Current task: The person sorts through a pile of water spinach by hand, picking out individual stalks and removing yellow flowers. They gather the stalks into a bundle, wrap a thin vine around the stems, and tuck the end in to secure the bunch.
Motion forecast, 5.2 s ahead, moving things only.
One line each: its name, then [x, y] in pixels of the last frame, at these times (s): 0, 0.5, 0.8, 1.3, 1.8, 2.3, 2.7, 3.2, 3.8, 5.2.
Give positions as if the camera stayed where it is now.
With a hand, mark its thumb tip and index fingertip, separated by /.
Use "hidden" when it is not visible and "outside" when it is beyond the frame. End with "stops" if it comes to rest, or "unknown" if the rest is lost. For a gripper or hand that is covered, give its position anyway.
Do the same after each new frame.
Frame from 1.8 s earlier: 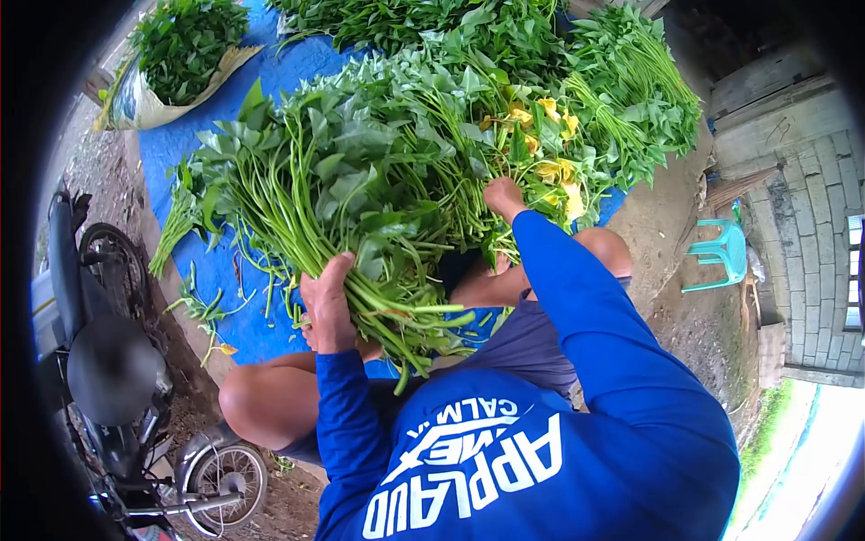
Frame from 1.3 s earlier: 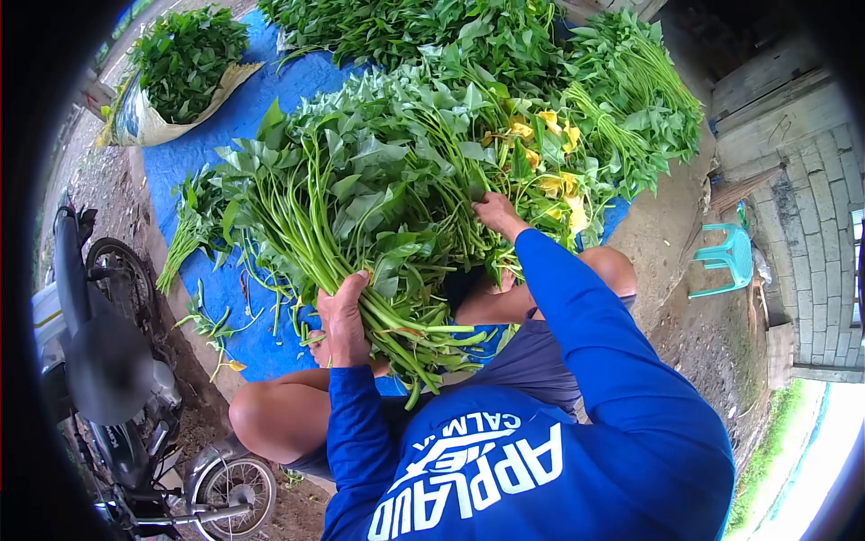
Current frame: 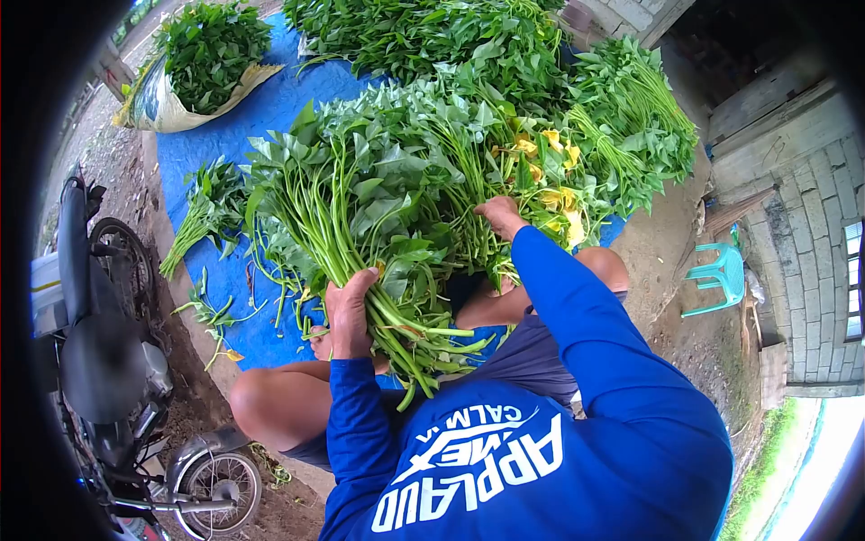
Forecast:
bundle of water spinach: [331, 237] [337, 238] [335, 242] [338, 232] [341, 228] [341, 240] [347, 238] [366, 243] stops
water spinach stalk: hidden hidden hidden [489, 183] [531, 101] [484, 137] [426, 158] [390, 221] [433, 222] hidden
left hand: [371, 270]/[368, 268] [372, 269]/[368, 267] [374, 275]/[368, 270] [377, 266]/[371, 260] [374, 265]/[370, 260] [380, 270]/[374, 269] [394, 265]/[387, 261] [405, 271]/[403, 261] stops
right hand: [477, 213]/[483, 210] [493, 182]/[492, 184] [484, 198]/[489, 198] [488, 184]/[492, 187] [538, 123]/[531, 116] [486, 142]/[475, 136] [424, 163]/[428, 158] [393, 233]/[400, 221] [440, 282]/[447, 260] [501, 181]/[504, 163]

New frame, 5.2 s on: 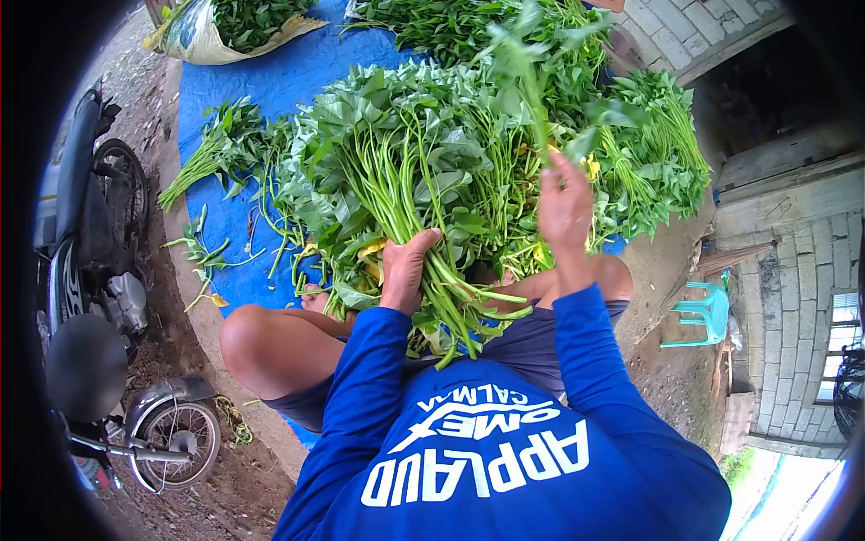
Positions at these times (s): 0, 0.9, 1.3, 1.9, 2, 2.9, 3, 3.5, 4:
bundle of water spinach: [400, 203] [375, 203] [359, 159] [328, 143] [323, 128] [303, 143] [319, 145] [339, 153] [334, 154]
water spinach stalk: [538, 115] [407, 213] hidden hidden hidden hidden hidden hidden hidden
water spinach stalk: hidden hidden hidden hidden hidden hidden hidden [500, 182] [541, 135]
water spinach leaf with thin stem: hidden hidden hidden [418, 183] [451, 174] [559, 169] hidden hidden hidden
left hand: [436, 233]/[432, 232] [404, 226]/[405, 234] [393, 220]/[362, 209] [363, 181]/[360, 176] [355, 171]/[354, 163] [329, 161]/[329, 164] [342, 161]/[342, 167] [359, 176]/[362, 184] [361, 181]/[360, 178]
right hand: [546, 171]/[550, 156] [413, 259]/[404, 246] [517, 207]/[512, 190] [508, 110]/[497, 109] [481, 174]/[475, 160] [560, 185]/[559, 186] [530, 186]/[530, 193] [502, 191]/[505, 191] [543, 138]/[534, 140]

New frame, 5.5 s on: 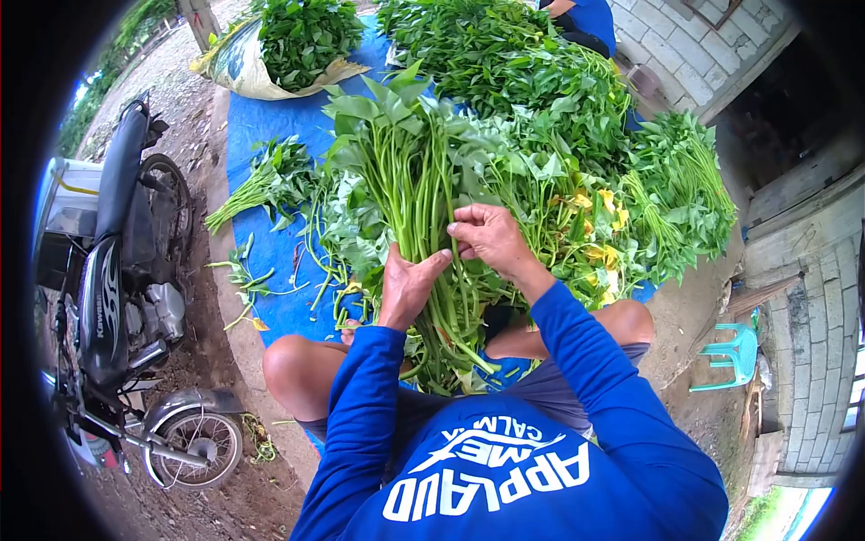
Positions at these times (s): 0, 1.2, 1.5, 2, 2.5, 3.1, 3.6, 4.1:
bundle of water spinach: [416, 210] [533, 163] [469, 69] [408, 162] [406, 172] [411, 170] [423, 230] [423, 239]
water spinach stalk: hidden hidden hidden [529, 232] [556, 200] [585, 130] [451, 224] hidden
left hand: [448, 253]/[428, 240] [452, 165]/[462, 123] [432, 139]/[420, 114] [416, 182]/[413, 192] [425, 205]/[422, 210] [439, 214]/[425, 206] [452, 264]/[450, 252] [460, 278]/[453, 264]
right hand: [451, 226]/[449, 219] [579, 342]/[565, 327] [580, 265]/[576, 265] [537, 241]/[535, 237] [565, 209]/[561, 191] [592, 156]/[592, 147] [454, 242]/[452, 234] [454, 260]/[456, 259]

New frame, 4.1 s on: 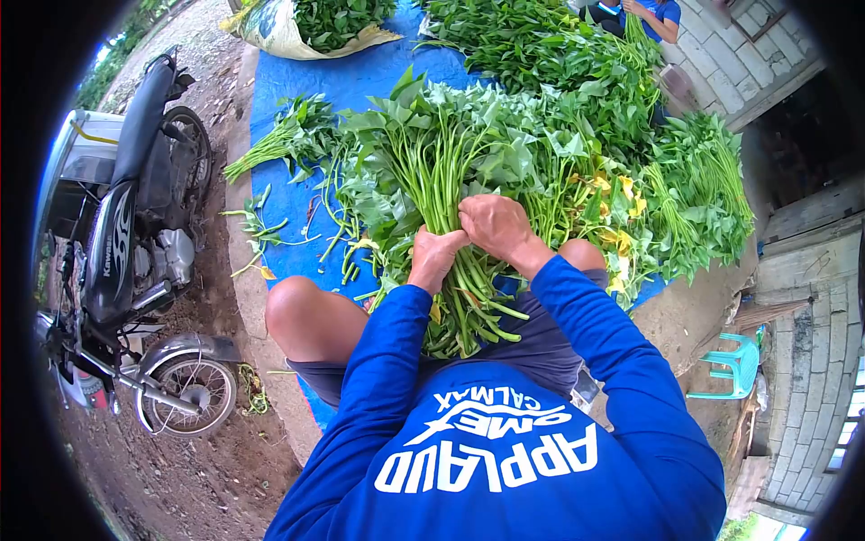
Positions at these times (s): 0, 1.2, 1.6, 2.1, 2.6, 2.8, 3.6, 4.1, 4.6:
bundle of water spinach: [438, 192] [550, 101] [592, 249] [531, 306] [507, 331] [497, 329] [488, 330] [490, 321] [548, 310]
left hand: [470, 233]/[465, 221] [467, 118]/[479, 81] [511, 240]/[518, 226] [485, 354]/[484, 307] [431, 301]/[422, 280] [419, 308]/[413, 293] [478, 362]/[454, 305] [475, 362]/[460, 306] [475, 315]/[470, 286]
right hand: [467, 216]/[469, 215] [611, 310]/[607, 303] [568, 239]/[573, 216] [500, 333]/[507, 301] [504, 370]/[503, 332] [487, 352]/[484, 318] [430, 282]/[422, 277] [395, 196]/[391, 192] [476, 338]/[463, 287]

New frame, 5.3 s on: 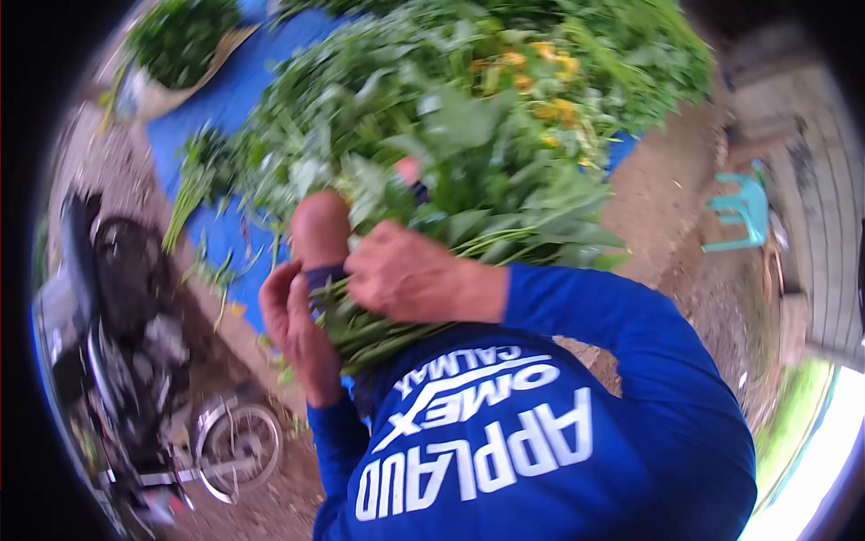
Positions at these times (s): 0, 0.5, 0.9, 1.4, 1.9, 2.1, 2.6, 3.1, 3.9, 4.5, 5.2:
bundle of water spinach: [459, 264] [416, 282] [416, 274] [398, 281] [484, 246] [493, 241] [477, 251] [473, 255] [422, 192] [421, 203] [470, 240]
left hand: [296, 279]/[294, 264] [325, 289]/[322, 273] [393, 322]/[384, 300] [386, 359]/[371, 326] [398, 237]/[405, 216] [441, 293]/[432, 249] [408, 269]/[398, 281] [420, 273]/[427, 276] [378, 230]/[376, 211] [391, 230]/[385, 187] [390, 250]/[402, 198]
right hand: [376, 296]/[375, 289] [410, 308]/[397, 293] [403, 298]/[372, 277] [414, 297]/[419, 286] [429, 293]/[439, 285] [425, 263]/[438, 249] [450, 307]/[456, 298] [446, 315]/[454, 311] [419, 288]/[413, 274] [424, 301]/[412, 288] [442, 348]/[419, 336]

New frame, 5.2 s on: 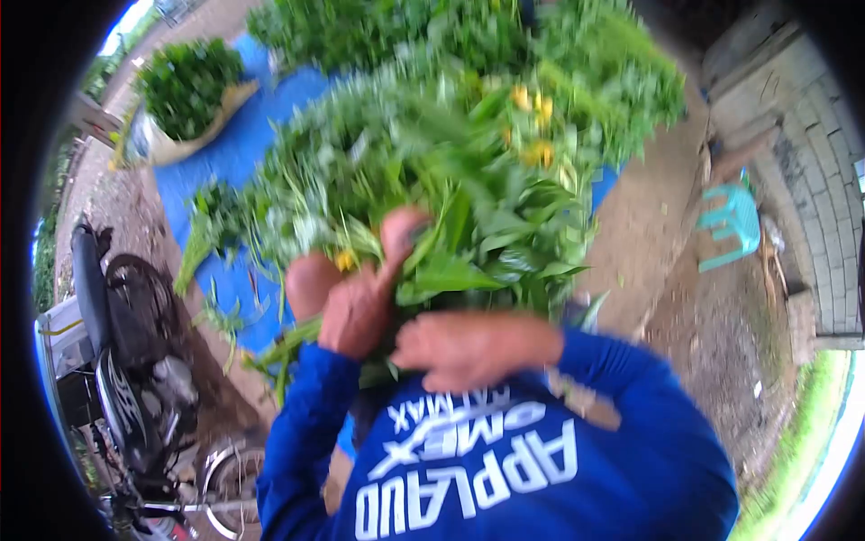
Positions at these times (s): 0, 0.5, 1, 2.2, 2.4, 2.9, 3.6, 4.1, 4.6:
bundle of water spinach: [453, 284] [436, 289] [417, 295] [442, 289] [447, 285] [464, 289] [456, 294] stops

